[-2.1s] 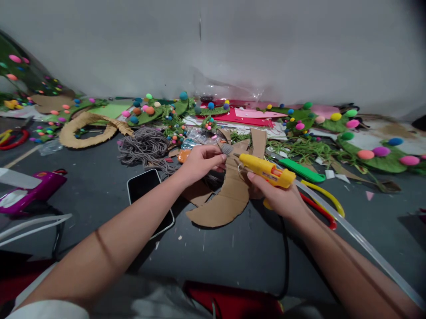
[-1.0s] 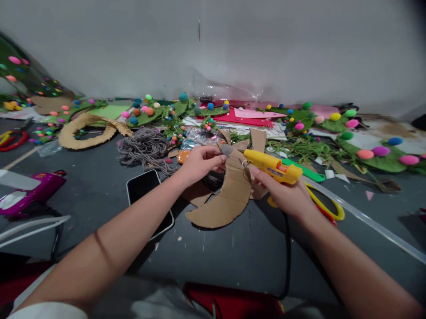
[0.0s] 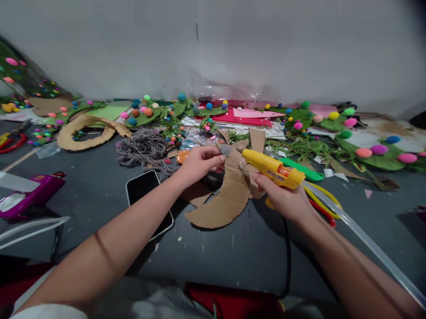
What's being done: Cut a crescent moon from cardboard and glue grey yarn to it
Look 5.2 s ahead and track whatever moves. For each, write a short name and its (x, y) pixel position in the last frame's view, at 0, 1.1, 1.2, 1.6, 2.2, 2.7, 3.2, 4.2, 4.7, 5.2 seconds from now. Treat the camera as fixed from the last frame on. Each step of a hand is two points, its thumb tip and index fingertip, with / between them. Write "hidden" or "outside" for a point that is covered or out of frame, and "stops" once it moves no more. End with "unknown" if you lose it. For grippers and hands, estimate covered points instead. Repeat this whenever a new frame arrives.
yellow hot glue gun: (274, 170) (268, 172) (271, 170) (267, 172) (265, 173) (264, 174) (262, 173) (262, 173) (265, 172) (267, 171)
right hand: (253, 173)/(258, 185) (249, 175)/(254, 184) (248, 174)/(254, 183) (248, 174)/(251, 183) (246, 175)/(249, 184) (245, 176)/(253, 188) (243, 176)/(254, 189) (244, 176)/(255, 188) (245, 175)/(255, 188) (247, 173)/(247, 177)

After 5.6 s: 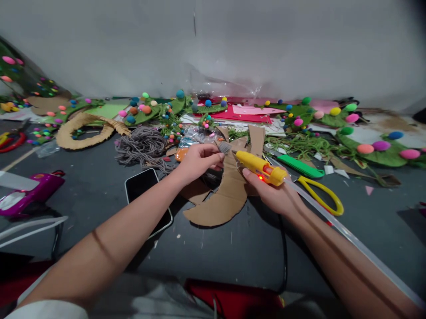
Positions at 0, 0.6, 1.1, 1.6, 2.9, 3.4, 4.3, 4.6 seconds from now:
yellow hot glue gun: (262, 167) (265, 168) (265, 167) (266, 168) (263, 168) (264, 167) (264, 166) (270, 167)
right hand: (245, 171)/(243, 174) (246, 170)/(242, 165) (246, 170)/(243, 166) (246, 170)/(244, 170) (246, 171)/(245, 175) (247, 171)/(250, 177) stops

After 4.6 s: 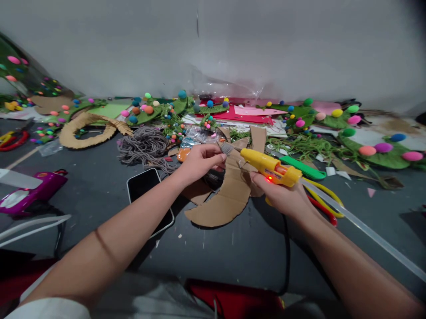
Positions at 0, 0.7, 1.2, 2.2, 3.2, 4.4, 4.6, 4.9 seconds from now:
yellow hot glue gun: (272, 167) (274, 167) (267, 167) (266, 168) (262, 171) stops

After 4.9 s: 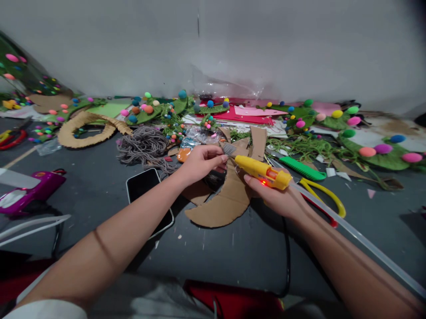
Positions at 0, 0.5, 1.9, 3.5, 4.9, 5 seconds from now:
yellow hot glue gun: (264, 173) (266, 171) (265, 172) (396, 189) (385, 193) (385, 193)
right hand: (245, 178)/(249, 183) (247, 176)/(247, 180) (246, 176)/(246, 178) (361, 188)/(371, 193) (322, 237)/(327, 246) (297, 227)/(303, 239)

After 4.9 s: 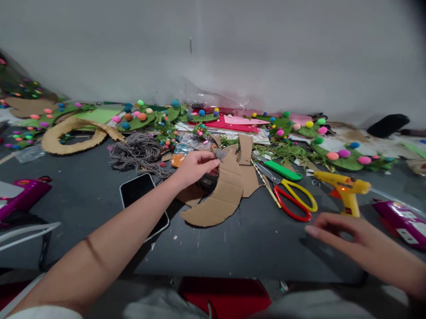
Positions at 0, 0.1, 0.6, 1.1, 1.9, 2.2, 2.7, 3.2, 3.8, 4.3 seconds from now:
cardboard crescent moon with grey yarn tip: (225, 195) (226, 195) (230, 194) (244, 202) (243, 202) (241, 202) (242, 200) (244, 207) (246, 208) (251, 217)
left hand: (222, 163)/(219, 167) (222, 163)/(219, 167) (224, 161)/(219, 166) (224, 163)/(224, 164) (228, 171)/(228, 172) (229, 170)/(228, 173) (225, 169)/(226, 172) (219, 173)/(221, 176) stops
right hand: (298, 227)/(303, 235) (278, 220)/(284, 230) (231, 169)/(233, 171) (241, 165)/(237, 166) (239, 165)/(236, 167) (238, 166)/(235, 167) (241, 166)/(240, 167) (239, 170)/(239, 174) (238, 171)/(238, 174) (235, 176)/(234, 178)

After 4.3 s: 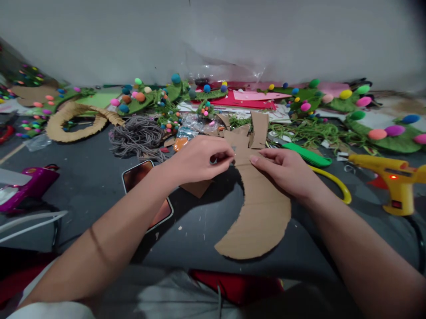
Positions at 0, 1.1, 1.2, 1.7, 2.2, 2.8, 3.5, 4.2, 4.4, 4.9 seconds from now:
cardboard crescent moon with grey yarn tip: (266, 211) (271, 218) (275, 220) (277, 210) (280, 207) (283, 199) (328, 174) (321, 162) (325, 156) (310, 130)
left hand: (230, 160)/(230, 163) (229, 160)/(228, 165) (228, 159)/(228, 164) (229, 158)/(229, 162) (231, 150)/(232, 154) (234, 158)/(232, 162) (243, 153)/(239, 160) (241, 158)/(237, 152) (242, 159)/(234, 144) (243, 155)/(242, 143)
right hand: (246, 161)/(245, 164) (247, 161)/(245, 168) (247, 160)/(246, 167) (250, 158)/(246, 161) (254, 153)/(252, 157) (263, 146)/(257, 156) (242, 161)/(242, 169) (241, 161)/(236, 160) (243, 158)/(242, 166) (249, 155)/(247, 159)

